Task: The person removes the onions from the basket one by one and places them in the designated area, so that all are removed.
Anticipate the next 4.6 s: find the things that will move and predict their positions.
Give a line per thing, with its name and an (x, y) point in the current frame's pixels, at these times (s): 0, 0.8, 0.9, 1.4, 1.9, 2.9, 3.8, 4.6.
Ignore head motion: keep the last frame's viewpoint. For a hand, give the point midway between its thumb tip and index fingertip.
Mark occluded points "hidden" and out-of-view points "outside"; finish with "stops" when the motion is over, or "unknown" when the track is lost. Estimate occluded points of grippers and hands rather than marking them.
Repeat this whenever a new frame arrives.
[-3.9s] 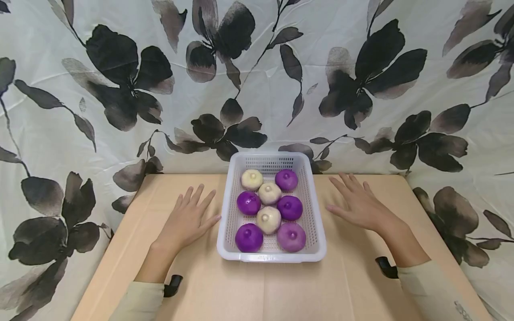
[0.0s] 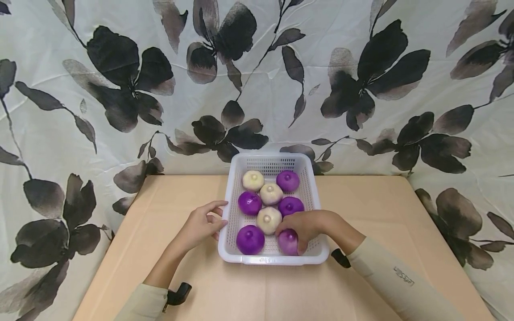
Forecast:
light purple onion: (290, 241) (295, 222) (297, 217) (312, 191) (328, 176) (330, 180) (327, 185) (325, 185)
right hand: (289, 249) (290, 225) (291, 220) (308, 192) (325, 175) (329, 176) (326, 182) (325, 180)

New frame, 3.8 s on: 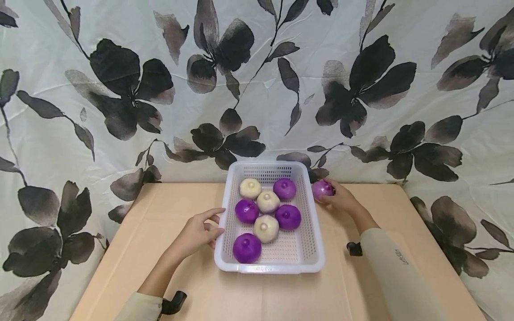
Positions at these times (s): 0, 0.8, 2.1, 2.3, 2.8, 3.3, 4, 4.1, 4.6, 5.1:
right hand: (323, 188) (321, 186) (317, 176) (309, 178) (283, 187) (260, 208) (246, 236) (245, 239) (243, 248) (243, 252)

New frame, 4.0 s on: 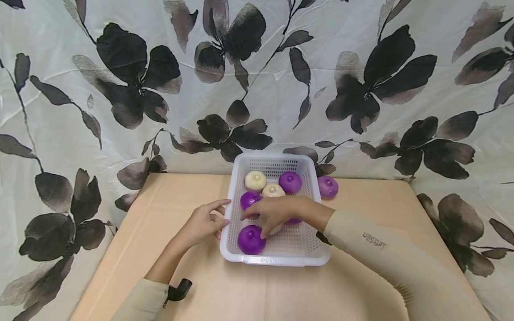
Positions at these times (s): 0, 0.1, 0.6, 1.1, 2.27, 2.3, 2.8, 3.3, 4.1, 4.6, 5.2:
dark purple onion: (251, 240) (251, 240) (250, 240) (249, 243) (254, 239) (255, 238) (268, 219) (293, 201) (346, 168) (359, 171) (361, 183)
right hand: (250, 231) (249, 234) (247, 242) (247, 247) (250, 243) (250, 243) (264, 224) (289, 202) (343, 167) (356, 168) (361, 182)

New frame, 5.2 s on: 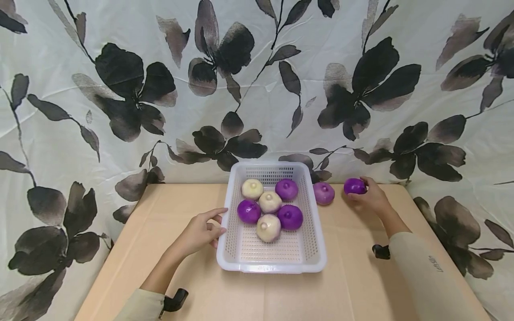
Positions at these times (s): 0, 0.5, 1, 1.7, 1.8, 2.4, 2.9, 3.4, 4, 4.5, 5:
right hand: (356, 186) (355, 189) (354, 188) (355, 187) (357, 185) (349, 176) (314, 187) (280, 210) (267, 230) stops

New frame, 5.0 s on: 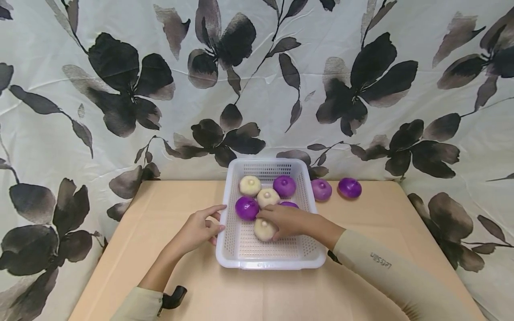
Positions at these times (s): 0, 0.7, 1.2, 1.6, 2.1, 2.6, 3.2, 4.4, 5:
cream white onion: (265, 228) (279, 208) (314, 189) (347, 177) (374, 173) (386, 180) (383, 185) stops
right hand: (264, 230) (277, 211) (314, 190) (346, 178) (375, 172) (388, 179) (385, 186) (382, 187) (388, 182)

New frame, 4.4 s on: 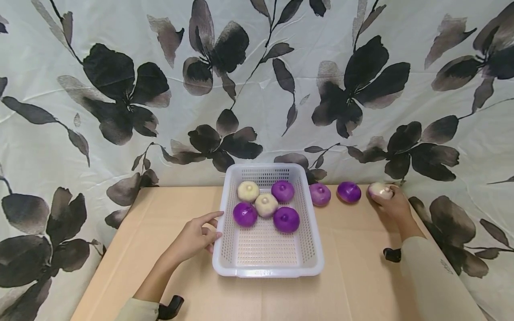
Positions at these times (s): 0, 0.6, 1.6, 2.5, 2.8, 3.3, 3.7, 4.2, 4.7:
dark purple onion: (286, 219) (286, 219) (286, 219) (286, 219) (286, 219) (285, 218) (285, 221) (284, 225) (286, 208)
right hand: (382, 191) (388, 186) (348, 175) (292, 197) (282, 208) (279, 219) (280, 224) (279, 228) (280, 212)

